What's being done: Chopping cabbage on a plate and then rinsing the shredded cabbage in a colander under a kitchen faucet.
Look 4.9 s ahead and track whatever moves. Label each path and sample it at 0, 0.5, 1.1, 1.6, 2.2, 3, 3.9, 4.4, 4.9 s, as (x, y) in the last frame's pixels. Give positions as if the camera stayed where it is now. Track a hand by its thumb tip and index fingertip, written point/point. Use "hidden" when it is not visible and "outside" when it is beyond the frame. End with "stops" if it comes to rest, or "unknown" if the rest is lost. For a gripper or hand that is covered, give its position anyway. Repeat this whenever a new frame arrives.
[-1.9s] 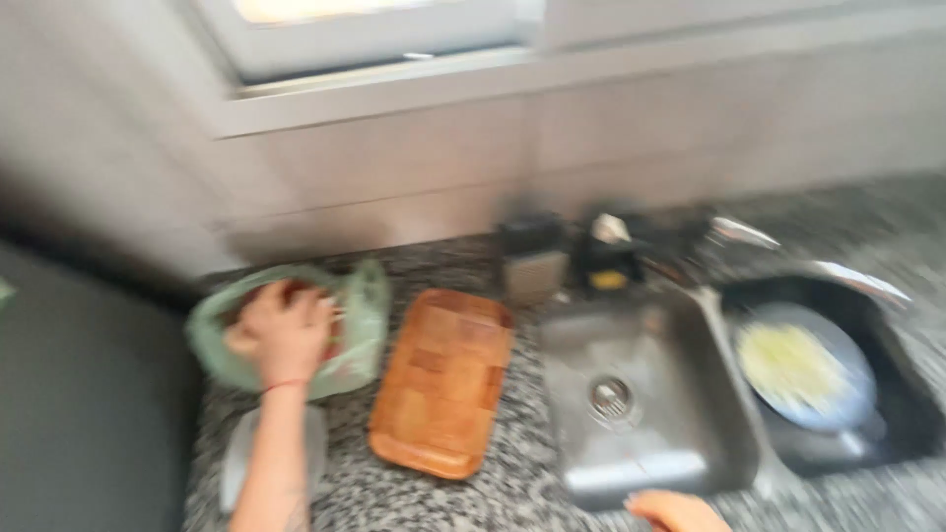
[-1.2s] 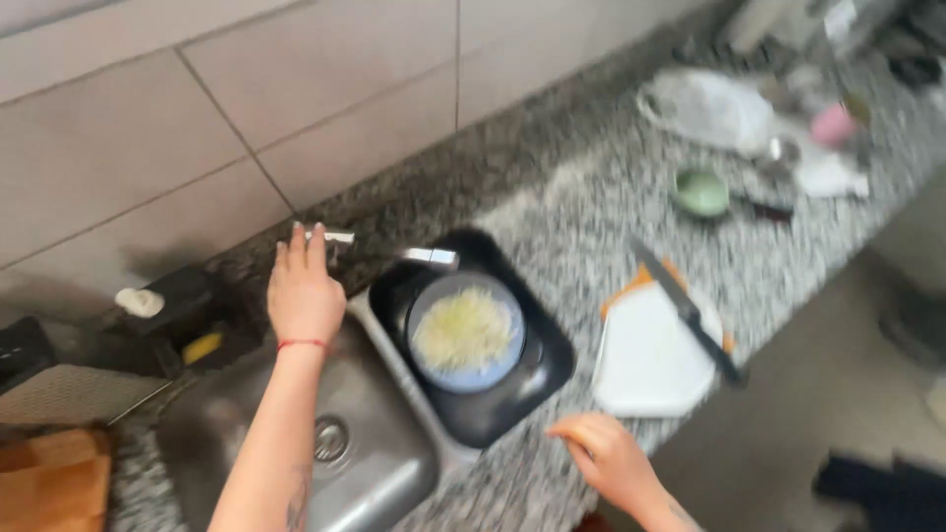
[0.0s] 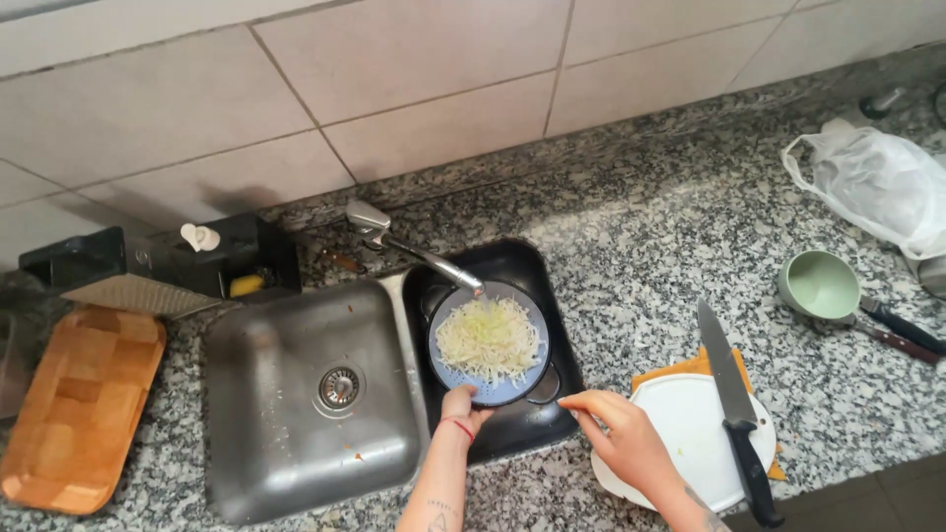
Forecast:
blue and black colander: (489, 344) (477, 329) (479, 320) (475, 325) (481, 326) (489, 328) (486, 326) (474, 324) (484, 321)
shredded cabbage: (488, 338) (461, 330) (476, 320) (468, 332) (472, 334) (481, 336) (476, 333) (467, 334) (477, 326)
left hand: (475, 390)/(474, 383) (465, 391)/(459, 358) (467, 382)/(460, 351) (464, 386)/(461, 356) (467, 388)/(462, 360) (467, 390)/(464, 359) (466, 390)/(452, 356) (457, 388)/(449, 359) (465, 386)/(460, 351)
right hand: (578, 414)/(562, 404) (456, 354)/(452, 292) (467, 350)/(439, 340) (469, 326)/(474, 304) (487, 312)/(489, 310) (450, 357)/(443, 301) (505, 337)/(454, 309) (475, 323)/(453, 291) (456, 321)/(462, 293)

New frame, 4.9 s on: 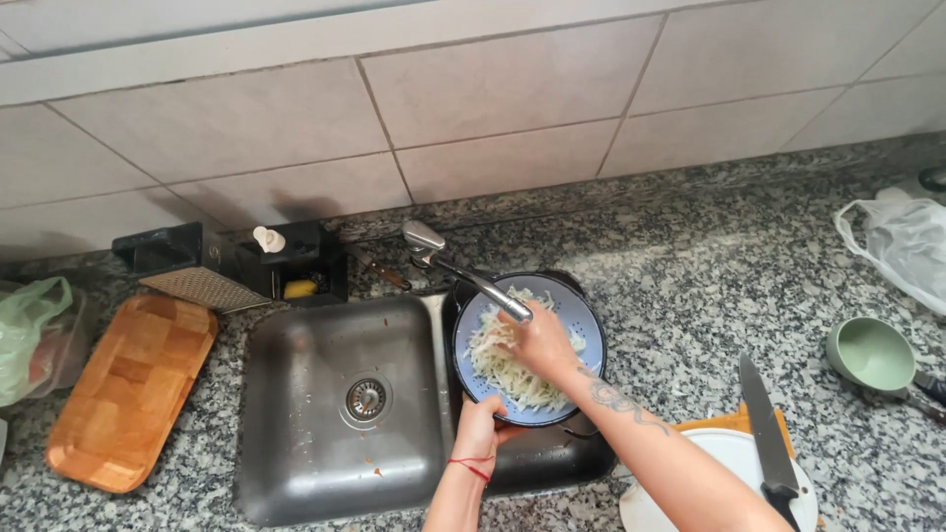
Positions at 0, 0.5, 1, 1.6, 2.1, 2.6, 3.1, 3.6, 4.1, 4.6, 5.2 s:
shredded cabbage: (517, 353) (522, 358) (522, 360) (514, 356) (517, 356) (516, 353) (516, 367) (515, 372) (508, 357) stops
left hand: (503, 412)/(499, 376) (508, 412)/(502, 380) (505, 414)/(496, 382) (500, 413)/(494, 382) (503, 415)/(497, 385) (499, 412)/(493, 379) (499, 415)/(490, 385) (503, 416)/(491, 383) (501, 412)/(490, 382) (498, 411)/(486, 381) (496, 419)/(479, 381)
right hand: (497, 346)/(505, 319) (530, 340)/(536, 338) (520, 333)/(540, 330) (530, 355)/(496, 323) (523, 354)/(507, 325) (500, 393)/(478, 345) (497, 382)/(505, 329) (509, 408)/(499, 329) (517, 373)/(500, 342) (530, 361)/(506, 331) (526, 353)/(533, 310)

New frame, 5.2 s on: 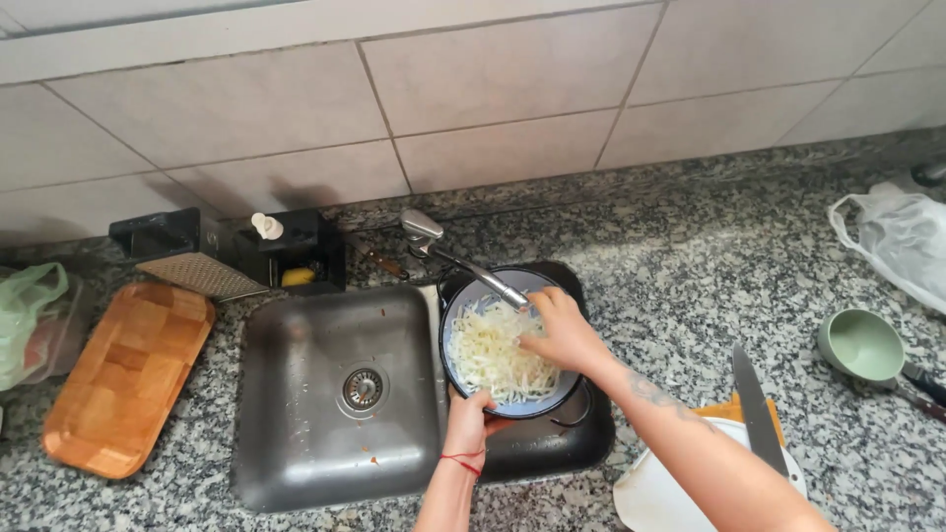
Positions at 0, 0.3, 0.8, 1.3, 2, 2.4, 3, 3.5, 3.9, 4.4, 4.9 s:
right hand: (521, 341)/(528, 300) (489, 353)/(496, 345) (501, 331)/(508, 290) (508, 363)/(485, 337) (508, 331)/(513, 288) (487, 386)/(472, 347) (500, 325)/(512, 308) (536, 355)/(502, 337) (517, 385)/(483, 386) (555, 343)/(511, 321) (535, 356)/(509, 353)

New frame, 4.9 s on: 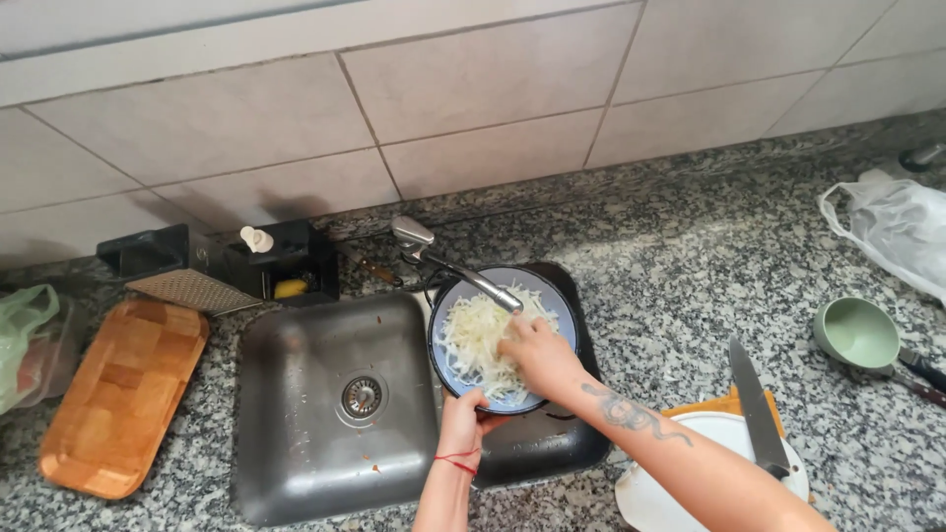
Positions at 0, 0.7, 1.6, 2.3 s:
blue and black colander: (504, 340) (517, 348) (500, 352) (516, 361)
shredded cabbage: (494, 340) (511, 343) (497, 358) (511, 362)
left hand: (484, 402)/(470, 369) (495, 410)/(484, 381) (491, 417)/(476, 385) (550, 408)/(547, 401)
right hand: (531, 359)/(506, 356) (503, 355)/(477, 355) (519, 332)/(505, 329) (554, 357)/(525, 337)

